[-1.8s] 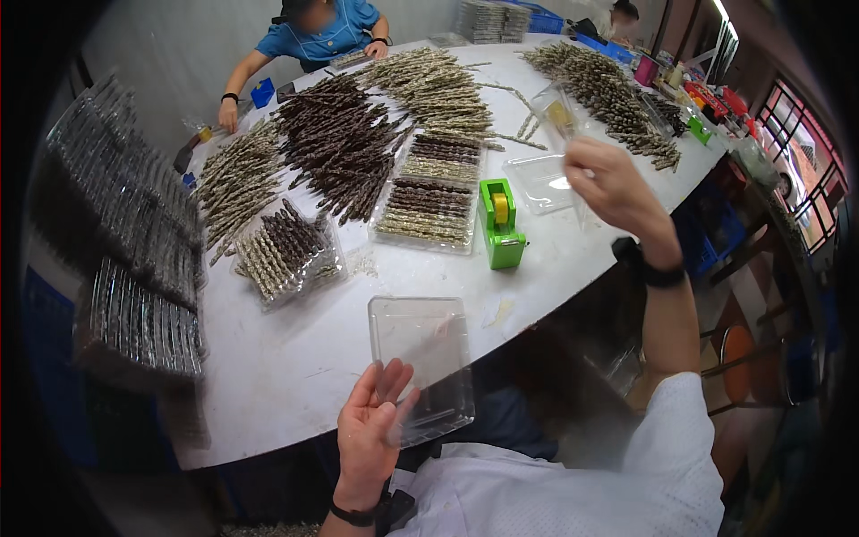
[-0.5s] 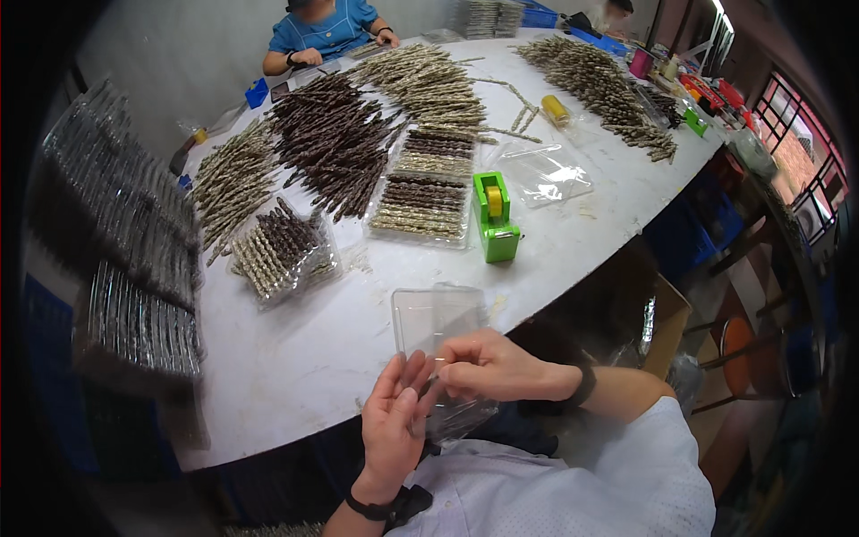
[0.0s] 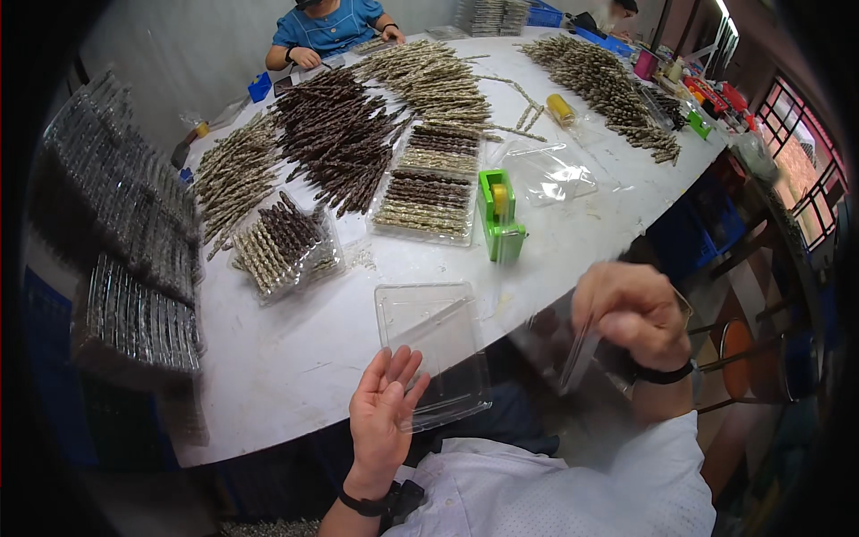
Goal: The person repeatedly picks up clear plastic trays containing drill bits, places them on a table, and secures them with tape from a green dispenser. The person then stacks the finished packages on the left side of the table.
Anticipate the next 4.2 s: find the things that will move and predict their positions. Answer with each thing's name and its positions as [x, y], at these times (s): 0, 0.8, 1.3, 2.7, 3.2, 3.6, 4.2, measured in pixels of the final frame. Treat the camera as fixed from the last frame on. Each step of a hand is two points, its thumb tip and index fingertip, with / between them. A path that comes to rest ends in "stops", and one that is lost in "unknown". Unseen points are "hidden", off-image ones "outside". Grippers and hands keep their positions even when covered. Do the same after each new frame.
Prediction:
clear plastic lid: [432, 354] [425, 359] [430, 359] [403, 364] [384, 367] [379, 365] [372, 363]
clear plastic lid: [557, 342] [544, 156] [541, 175] [541, 178] hidden hidden hidden
clear plastic lid: hidden hidden hidden [471, 361] [548, 155] [538, 167] [535, 189]
left hand: [397, 382]/[391, 349] [389, 388]/[383, 355] [395, 391]/[388, 356] [370, 393]/[357, 363] [342, 404]/[325, 372] [340, 404]/[325, 373] [334, 402]/[318, 368]
right hand: [601, 321]/[598, 325] [575, 165]/[574, 166] [561, 156]/[563, 155] [543, 373]/[543, 375] [586, 162]/[584, 165] [566, 180]/[567, 176] [496, 292]/[500, 286]

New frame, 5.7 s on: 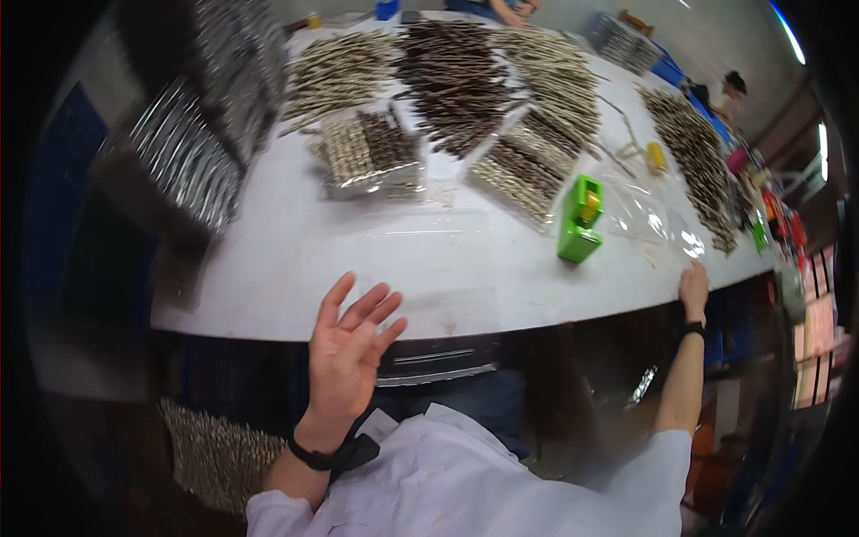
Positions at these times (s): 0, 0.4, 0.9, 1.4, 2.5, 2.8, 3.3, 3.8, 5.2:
clear plastic lid: [427, 298] [427, 300] [334, 263] [324, 207] [360, 148] [360, 147] [361, 152] [358, 183] [423, 306]
clear tray of gold and dark bits: [368, 152] [368, 152] [368, 152] [368, 152] [368, 152] [368, 152] [360, 151] [357, 183] [423, 306]
left hand: [365, 328]/[347, 279] [364, 323]/[353, 276] [304, 325]/[276, 268] [323, 290]/[293, 230] [329, 165]/[316, 155] [328, 162]/[316, 154] [333, 178]/[319, 173] [337, 223]/[341, 205] [404, 306]/[416, 285]
right hand: [678, 263]/[686, 255] [566, 270]/[565, 251] [444, 324]/[425, 317] [384, 293]/[364, 272] [417, 154]/[421, 158] [417, 142]/[421, 148] [417, 159]/[424, 170] [426, 191]/[422, 189] [492, 346]/[485, 317]

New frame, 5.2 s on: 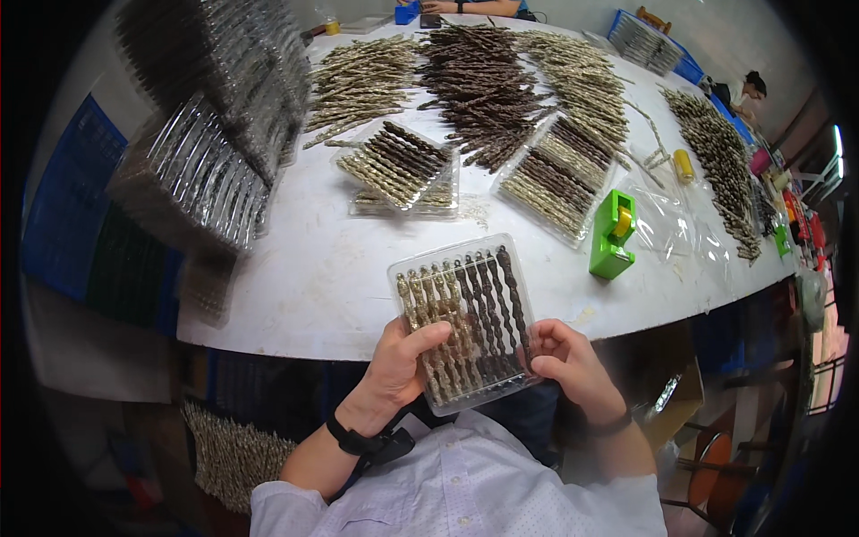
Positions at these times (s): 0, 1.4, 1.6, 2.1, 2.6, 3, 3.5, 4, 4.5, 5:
clear plastic lid: [466, 324] [502, 361] [513, 362] [538, 369] [592, 362] [599, 361] [590, 354] [602, 360] stops
clear tray of gold and dark bits: [466, 324] [503, 361] [513, 362] [539, 369] [593, 363] [600, 362] [592, 355] [604, 361] stops
strip of clear tape: hidden hidden hidden [622, 245] [606, 443] [594, 442] [605, 396] [613, 343] [617, 285] [616, 293]
left hand: [448, 325]/[459, 302] [483, 366]/[494, 342] [493, 362]/[505, 341] [527, 362]/[537, 349] [584, 343]/[595, 342] [591, 341]/[600, 340] [586, 342]/[594, 337] [595, 346]/[603, 345] [596, 351]/[603, 343] [597, 352]/[605, 336]
right hand: [530, 365]/[525, 334] [558, 289]/[553, 277] [634, 235]/[625, 244] [628, 250]/[622, 255] [600, 478]/[594, 480] [580, 470]/[576, 472] [583, 380]/[589, 361] [586, 372]/[608, 349] [664, 396]/[660, 378] [626, 338]/[619, 313]

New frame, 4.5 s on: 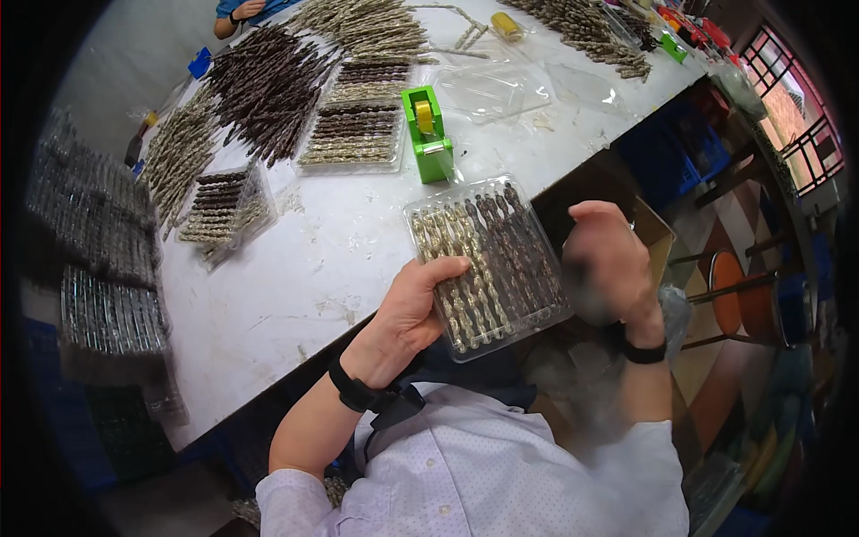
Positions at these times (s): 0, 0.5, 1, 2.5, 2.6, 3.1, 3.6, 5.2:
clear plastic lid: [489, 266] [487, 266] [481, 326] [484, 397] [483, 397] [447, 388] [382, 395] hidden
clear tray of gold and dark bits: [489, 266] [487, 266] [481, 326] [484, 397] [483, 397] [447, 388] [382, 395] hidden
strip of clear tape: [452, 181] [453, 190] [459, 209] [450, 333] hidden hidden hidden hidden
left hand: [466, 262]/[480, 247] [466, 263]/[477, 239] [467, 337]/[479, 309] [462, 411]/[484, 390] [459, 416]/[482, 393] [439, 413]/[452, 398] [375, 416]/[362, 407] [77, 401]/[73, 396]
right hand: [580, 271]/[567, 251] [494, 229]/[474, 207] [511, 284]/[488, 261] [469, 349]/[470, 336] [462, 348]/[456, 329] [453, 355]/[413, 300] [365, 290]/[350, 264] [523, 106]/[524, 101]

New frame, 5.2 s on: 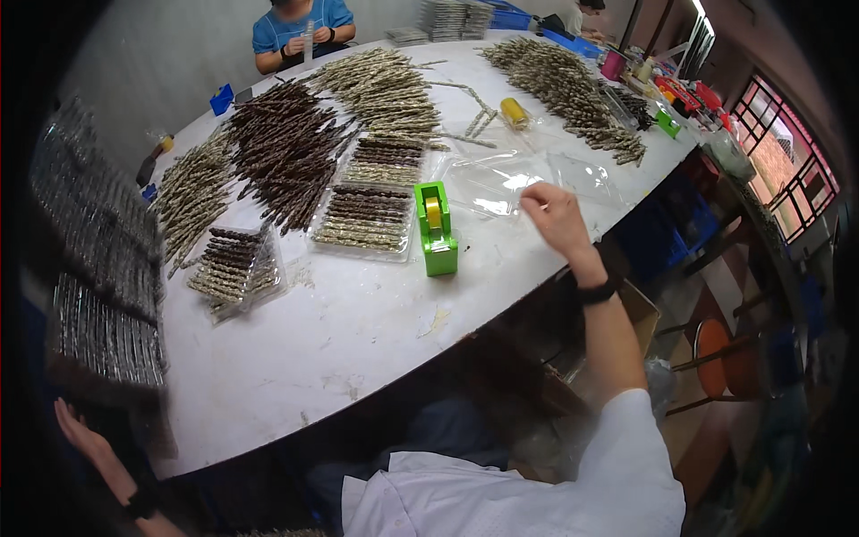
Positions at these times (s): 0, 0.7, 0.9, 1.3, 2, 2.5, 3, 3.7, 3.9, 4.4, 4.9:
clear plastic lid: [499, 184] [499, 183] [489, 180] [402, 106] [223, 260] [234, 262] [234, 263] [220, 276] [231, 336] [299, 423] [314, 431]
clear tray of gold and dark bits: [227, 264] [227, 264] [227, 264] [227, 264] [227, 264] [227, 264] [229, 268] [212, 283] [223, 340] [297, 424] [315, 431]
right hand: [523, 203]/[524, 197] [512, 223]/[510, 220] [517, 214]/[518, 213] [498, 112]/[494, 89] [260, 218]/[269, 220] [267, 218]/[278, 217] [267, 227]/[286, 234] [264, 239]/[282, 249] [288, 305]/[301, 314] [334, 386]/[336, 393] [340, 380]/[345, 391]

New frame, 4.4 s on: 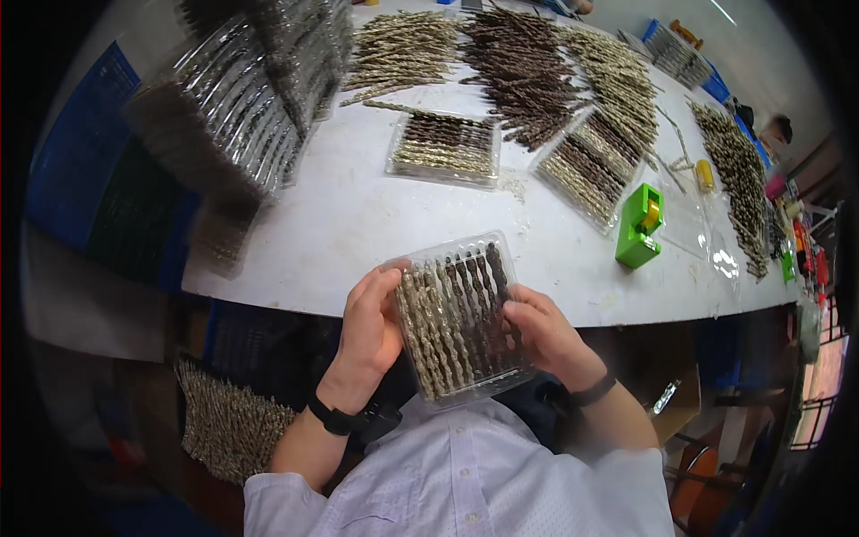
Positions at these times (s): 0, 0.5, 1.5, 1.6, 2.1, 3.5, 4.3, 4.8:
clear plastic lid: [460, 320] [475, 338] [479, 337] [460, 318] [462, 301] [495, 304] [542, 346] [562, 357]
clear tray of gold and dark bits: [460, 320] [477, 337] [480, 335] [461, 316] [463, 299] [500, 303] [550, 343] [569, 355]
left hand: [391, 272]/[408, 266] [440, 318]/[449, 296] [456, 334]/[467, 314] [436, 313]/[448, 291] [441, 297]/[453, 275] [472, 301]/[484, 278] [532, 343]/[539, 327] [554, 350]/[561, 340]
right hand: [503, 302]/[497, 309] [514, 300]/[506, 313] [521, 308]/[512, 309] [523, 338]/[508, 331] [530, 322]/[510, 307] [570, 309]/[551, 303] [646, 287]/[645, 280] [649, 230]/[641, 235]

